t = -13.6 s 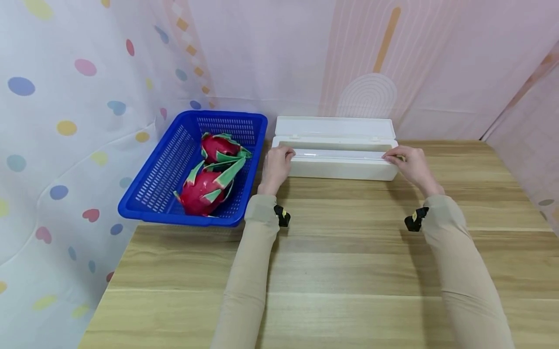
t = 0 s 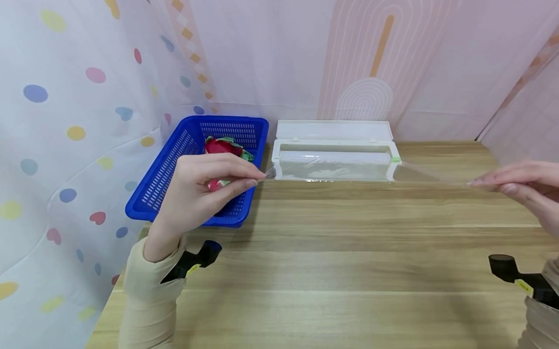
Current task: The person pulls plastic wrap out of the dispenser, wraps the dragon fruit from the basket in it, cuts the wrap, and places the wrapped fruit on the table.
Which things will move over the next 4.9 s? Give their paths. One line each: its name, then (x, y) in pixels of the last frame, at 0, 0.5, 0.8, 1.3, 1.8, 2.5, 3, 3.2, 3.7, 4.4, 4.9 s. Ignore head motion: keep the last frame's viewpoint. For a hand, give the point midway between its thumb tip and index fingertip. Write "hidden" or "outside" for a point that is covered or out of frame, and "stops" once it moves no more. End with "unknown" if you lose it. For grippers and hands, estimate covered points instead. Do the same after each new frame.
clear plastic wrap sheet: (349, 172) (349, 187) (348, 194) (347, 202) (346, 210) (343, 219) (342, 223) (341, 224) (340, 226) (339, 228) (338, 231)
left hand: (245, 180) (246, 207) (246, 216) (246, 231) (250, 251) (254, 262) (257, 268) (259, 270) (261, 275) (264, 286) (265, 293)
right hand: (474, 180) (470, 204) (467, 216) (458, 239) (444, 254) (426, 270) (419, 275) (416, 276) (409, 281) (399, 288) (394, 295)

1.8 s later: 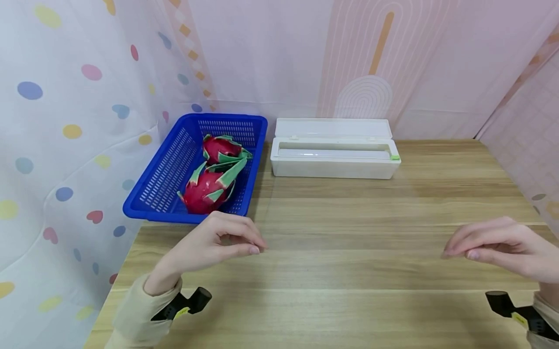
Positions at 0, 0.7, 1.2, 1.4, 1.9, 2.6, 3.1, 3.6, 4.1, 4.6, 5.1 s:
clear plastic wrap sheet: (345, 209) (342, 218) (341, 222) (340, 223) (340, 225) (338, 227) (337, 230) stops
left hand: (249, 250) (253, 261) (256, 267) (258, 269) (260, 274) (263, 285) (264, 292) (267, 295) (270, 295) (275, 292) (275, 291)
right hand: (444, 253) (425, 269) (418, 273) (415, 275) (408, 280) (398, 287) (393, 293) (393, 298) (397, 297) (408, 292) (375, 271)

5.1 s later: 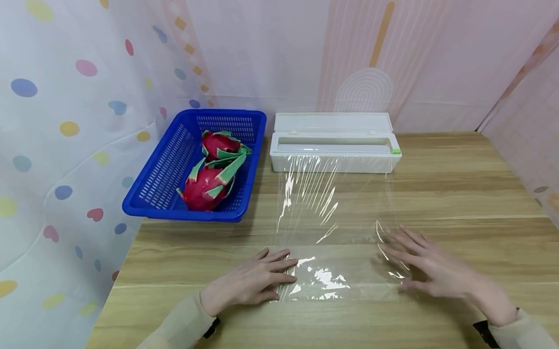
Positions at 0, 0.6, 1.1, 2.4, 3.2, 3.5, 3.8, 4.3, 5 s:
dragon fruit with long green leaves: (207, 185) (207, 185) (207, 185) (206, 186) (205, 186) (201, 187) (198, 186) (191, 184) (186, 177)
left hand: (276, 287) (274, 288) (272, 273) (213, 181) (209, 183) (205, 184) (202, 183) (196, 182) (193, 181)

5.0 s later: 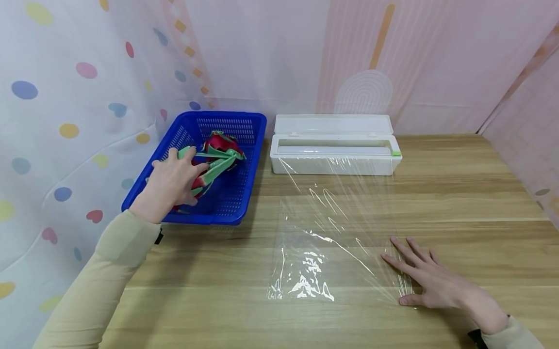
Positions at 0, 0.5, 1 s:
dragon fruit with long green leaves: (185, 178) (184, 172) (185, 157)
smaller red dragon fruit: (223, 148) (226, 148) (229, 163)
left hand: (193, 183) (193, 179) (191, 169)

